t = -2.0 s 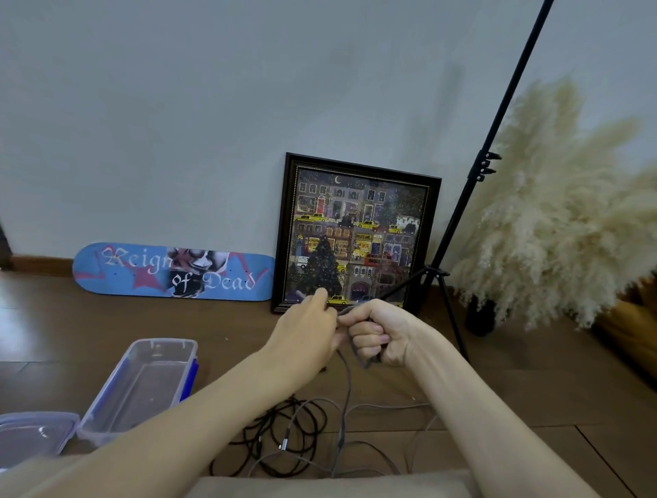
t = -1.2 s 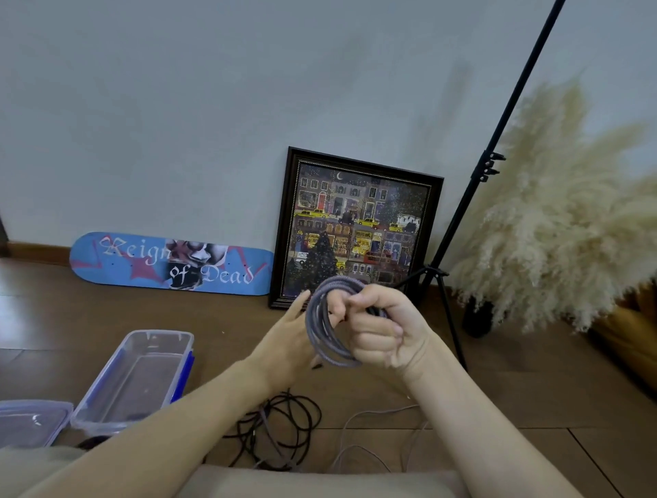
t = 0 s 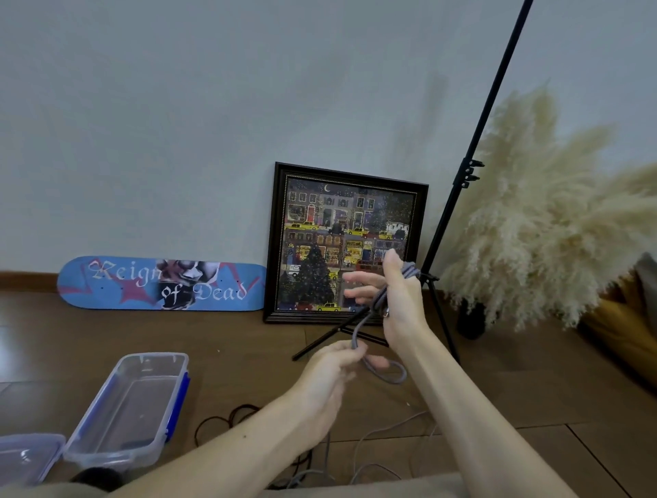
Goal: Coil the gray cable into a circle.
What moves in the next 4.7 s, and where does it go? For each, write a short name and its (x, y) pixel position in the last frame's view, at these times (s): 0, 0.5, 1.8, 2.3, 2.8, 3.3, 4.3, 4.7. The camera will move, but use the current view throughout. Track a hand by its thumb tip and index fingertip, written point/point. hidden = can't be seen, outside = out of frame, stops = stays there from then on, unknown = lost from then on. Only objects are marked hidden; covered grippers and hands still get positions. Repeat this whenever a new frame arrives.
gray cable: (382, 298) (361, 274) (323, 348) (348, 301) (331, 338) (348, 323) (357, 317) (362, 313)
left hand: (366, 349)/(373, 354) (330, 329)/(338, 333) (316, 320)/(328, 272) (312, 306)/(325, 296) (303, 325)/(318, 288) (319, 287)/(327, 281) (340, 323)/(354, 328) (327, 360)/(328, 366)
right hand: (388, 250)/(378, 250) (324, 283)/(348, 239) (315, 348)/(293, 376) (375, 257)/(332, 264) (326, 296)/(301, 346) (358, 276)/(337, 314) (352, 274)/(329, 267) (364, 274)/(347, 272)

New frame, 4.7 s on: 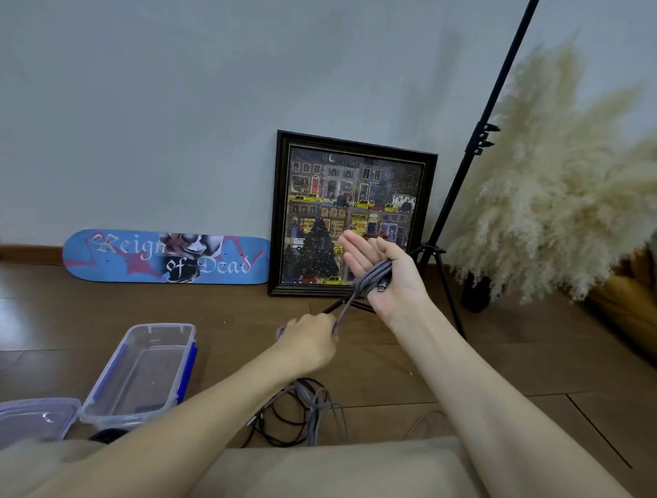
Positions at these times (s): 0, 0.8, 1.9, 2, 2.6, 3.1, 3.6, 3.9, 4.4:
gray cable: (370, 281) (406, 239) (385, 246) (380, 249) (362, 268) (360, 302) (356, 300) (351, 305) (348, 299)
left hand: (333, 328)/(335, 334) (353, 349)/(363, 340) (366, 343)/(344, 317) (370, 349)/(362, 330) (291, 232)/(289, 234) (322, 244)/(339, 200) (324, 282)/(335, 257) (355, 252)/(365, 268) (334, 225)/(337, 245)
right hand: (373, 241)/(355, 238) (372, 236)/(386, 226) (356, 252)/(367, 259) (350, 250)/(358, 262) (346, 279)/(362, 291) (351, 275)/(372, 304) (357, 267)/(369, 276) (357, 268)/(367, 278) (364, 233)/(354, 288)

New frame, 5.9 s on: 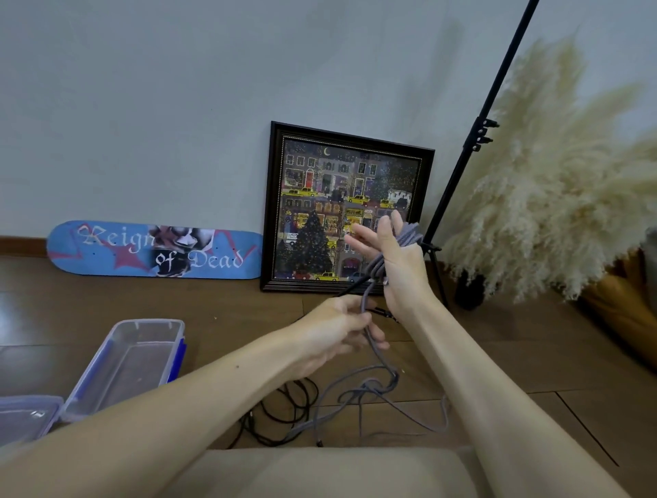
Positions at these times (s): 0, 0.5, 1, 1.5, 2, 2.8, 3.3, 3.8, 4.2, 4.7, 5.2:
gray cable: (382, 265) (343, 252) (367, 305) (364, 304) (362, 295) (487, 269) (445, 271) (404, 274) (370, 276) (406, 291) (373, 304)
left hand: (371, 314)/(380, 305) (326, 301)/(327, 299) (329, 276)/(335, 290) (318, 278)/(296, 284) (370, 385)/(365, 361) (159, 273)/(159, 271) unknown
right hand: (378, 216)/(391, 211) (317, 262)/(335, 263) (352, 249)/(355, 281) (319, 293)/(325, 312) (354, 267)/(349, 282) (466, 248)/(458, 265) unknown

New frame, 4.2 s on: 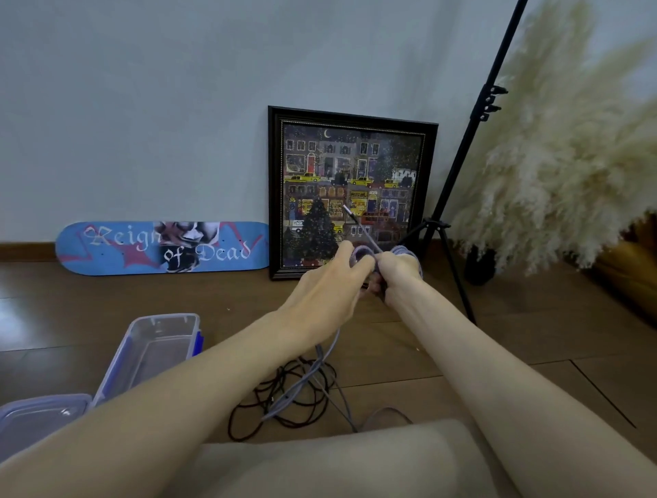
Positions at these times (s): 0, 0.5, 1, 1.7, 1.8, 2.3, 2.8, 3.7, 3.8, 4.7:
gray cable: (385, 257) (422, 270) (388, 285) (412, 284) (412, 287) (362, 291) (336, 299) (399, 248) (402, 249) (355, 283)
left hand: (353, 284)/(362, 270) (277, 248)/(292, 258) (257, 273)/(273, 270) (410, 350)/(407, 322) (416, 341)/(408, 310) (334, 225)/(327, 236) (339, 246)/(343, 251) (375, 293)/(386, 287) (374, 302)/(387, 300) (337, 291)/(326, 291)
right hand: (374, 265)/(367, 265) (395, 265)/(393, 268) (387, 258)/(388, 273) (398, 251)/(395, 259) (399, 252)/(395, 261) (347, 243)/(338, 322) (349, 297)/(343, 310) (417, 189)/(375, 207) (405, 192)/(368, 227) (325, 255)/(351, 307)

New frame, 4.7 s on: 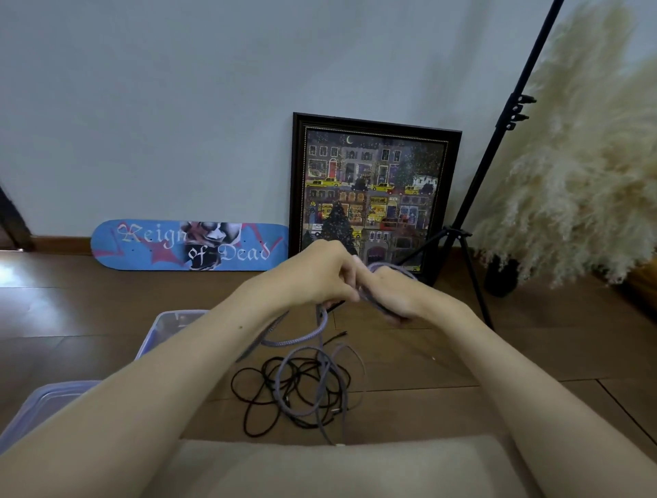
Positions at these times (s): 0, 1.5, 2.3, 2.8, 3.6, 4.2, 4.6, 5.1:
gray cable: (375, 287) (374, 297) (399, 249) (385, 262) (374, 340) (363, 313) (358, 314) (382, 300)
left hand: (357, 294)/(347, 295) (335, 292)/(332, 294) (402, 275)/(421, 284) (380, 264)/(399, 278) (374, 310)/(350, 305) (313, 282)/(321, 272) (290, 260)/(304, 253) (353, 254)/(364, 264)
right hand: (346, 259)/(369, 311) (376, 261)/(371, 293) (416, 230)/(416, 224) (386, 240)/(378, 245) (367, 347)/(377, 339) (356, 296)/(347, 300) (354, 295)/(335, 293) (375, 286)/(361, 282)

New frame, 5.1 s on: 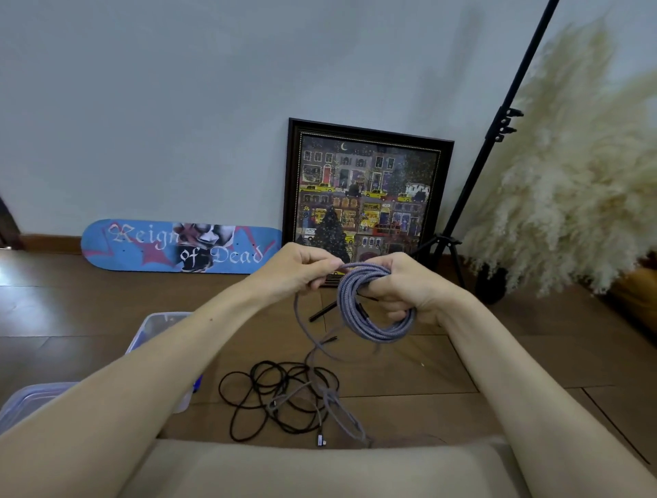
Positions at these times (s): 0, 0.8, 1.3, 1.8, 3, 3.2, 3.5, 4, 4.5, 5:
gray cable: (368, 305) (378, 267) (371, 266) (365, 274) (378, 262) (368, 274) (356, 304) (352, 302) (365, 296) (373, 291)
left hand: (340, 259)/(351, 270) (380, 273)/(373, 283) (386, 285)/(365, 290) (376, 292)/(369, 288) (365, 317)/(364, 328) (357, 311)/(341, 313) (333, 290)/(319, 279) (310, 285)/(313, 281) (315, 243)/(318, 248) (325, 231)/(319, 247)
right hand: (361, 292)/(347, 288) (388, 260)/(399, 257) (381, 255)/(387, 254) (375, 247)/(395, 265) (350, 270)/(368, 286) (348, 286)/(365, 304) (341, 262)/(363, 313) (342, 265)/(369, 290) (355, 252)/(378, 281) (383, 236)/(404, 269)

